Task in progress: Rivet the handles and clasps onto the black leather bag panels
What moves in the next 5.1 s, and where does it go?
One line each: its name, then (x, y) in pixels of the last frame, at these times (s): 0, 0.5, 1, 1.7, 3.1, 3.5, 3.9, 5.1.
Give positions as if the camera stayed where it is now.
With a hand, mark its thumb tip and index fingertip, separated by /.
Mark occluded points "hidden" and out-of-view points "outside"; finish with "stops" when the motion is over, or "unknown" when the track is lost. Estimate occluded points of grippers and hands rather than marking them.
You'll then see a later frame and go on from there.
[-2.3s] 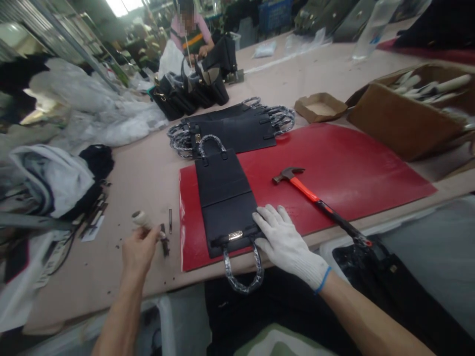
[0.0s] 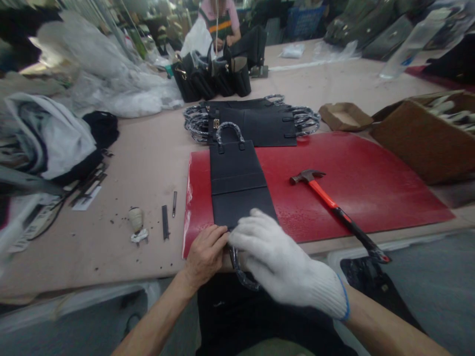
flat dark metal punch: (165, 222) (165, 222) (165, 222) (164, 211) (233, 222) (239, 226) (241, 225) (248, 223)
left hand: (219, 241)/(230, 234) (217, 239)/(230, 233) (222, 241)/(233, 232) (168, 214)/(166, 218) (240, 223)/(237, 220) (244, 227)/(244, 222) (243, 225)/(247, 222) (249, 226)/(254, 224)

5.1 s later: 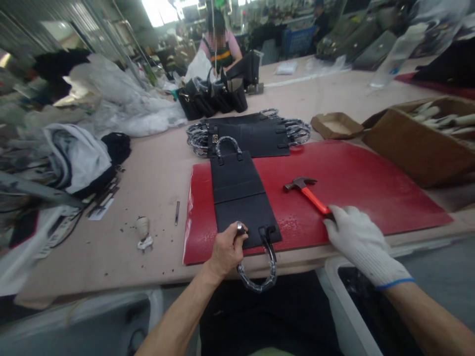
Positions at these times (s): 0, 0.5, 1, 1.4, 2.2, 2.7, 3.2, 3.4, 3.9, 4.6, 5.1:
claw hammer with orange and black handle: (329, 214) (320, 206) (347, 227) (315, 220) (316, 218) (316, 218) (316, 218) (316, 218) (316, 218) (316, 218) (314, 223)
flat dark metal punch: (241, 229) (240, 228) (241, 227) (241, 229) (238, 236) (233, 236) (237, 226) (238, 226) (238, 227) (244, 227) (244, 224)
right hand: (327, 217)/(330, 208) (312, 206)/(309, 213) (308, 233)/(304, 234) (309, 218)/(316, 233) (261, 242)/(259, 218) unknown

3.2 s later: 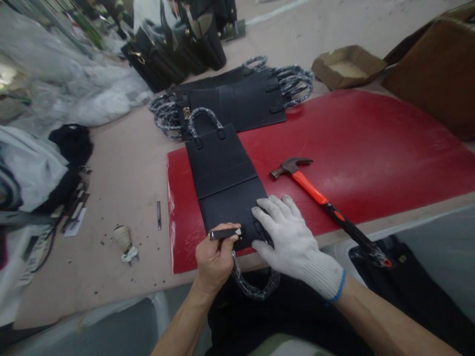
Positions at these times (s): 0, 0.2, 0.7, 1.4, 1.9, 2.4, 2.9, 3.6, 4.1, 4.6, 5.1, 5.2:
claw hammer with orange and black handle: (325, 204) (325, 204) (325, 204) (325, 204) (322, 208) (333, 195) (409, 251) (328, 203) stops
flat dark metal punch: (224, 233) (225, 233) (225, 234) (232, 233) (233, 229) (236, 229) (239, 227) (238, 231) (153, 216) (150, 232) (148, 245) (148, 245)
left hand: (233, 233)/(236, 228) (232, 232)/(235, 227) (233, 233)/(236, 228) (237, 232)/(242, 228) (237, 232)/(242, 227) (239, 231)/(244, 227) (240, 232)/(245, 227) (241, 233)/(244, 228) (167, 214)/(169, 211) (155, 218)/(157, 222) (155, 203)/(157, 208) (159, 203)/(161, 207)
right hand: (258, 239)/(253, 211) (258, 239)/(253, 211) (258, 240)/(253, 211) (261, 240)/(254, 214) (321, 209)/(322, 201) (310, 205)/(315, 213) (343, 273)/(332, 262) (275, 222)/(272, 197) (257, 238)/(249, 213) (257, 232)/(248, 210) (257, 236)/(248, 212) (257, 237)/(248, 212)

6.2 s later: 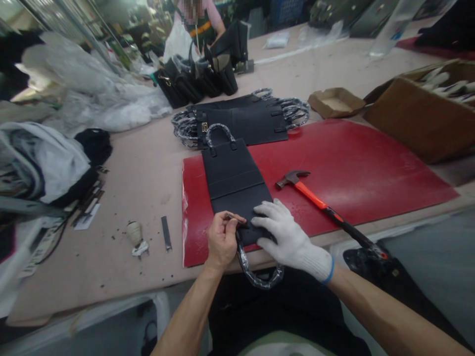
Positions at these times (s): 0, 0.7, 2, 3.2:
claw hammer with orange and black handle: (324, 207) (324, 207) (322, 219) (333, 235)
thin round metal punch: (236, 222) (242, 221) (252, 230) (251, 226)
left hand: (233, 216)/(234, 217) (241, 221)/(243, 221) (247, 229)/(255, 228) (249, 227)/(256, 228)
right hand: (266, 234)/(256, 222) (267, 221)/(264, 214) (313, 222)/(308, 214) (319, 234)/(323, 242)

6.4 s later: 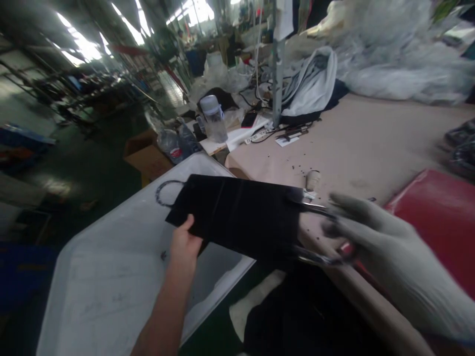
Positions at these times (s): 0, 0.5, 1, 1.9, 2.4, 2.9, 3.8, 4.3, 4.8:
right hand: (321, 212)/(315, 194) (401, 291)/(378, 253) outside unknown

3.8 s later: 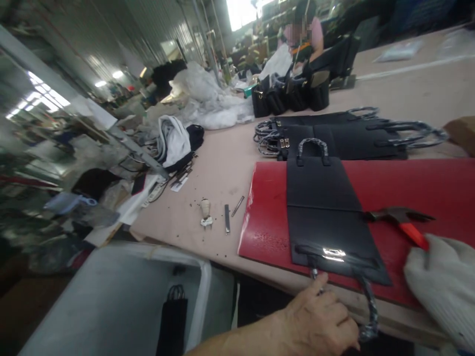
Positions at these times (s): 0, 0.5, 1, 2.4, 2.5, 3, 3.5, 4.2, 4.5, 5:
claw hammer with orange and black handle: (428, 246) (428, 246) (428, 246) (428, 246) (428, 246) (428, 246) (428, 246) (428, 246) (465, 280) outside
punch tool wrapped in white tape: (206, 213) (206, 206) (200, 210) (281, 249) (282, 250) (276, 258) (277, 252) (289, 245) (298, 243) (303, 240)
left hand: (365, 350)/(348, 330) (214, 208)/(207, 209) (211, 210)/(206, 214) (302, 254)/(298, 243) (303, 255)/(299, 244) (297, 256)/(295, 247) (297, 252)/(296, 244) (302, 250)/(306, 241) (305, 251)/(311, 245) (307, 251)/(310, 248)

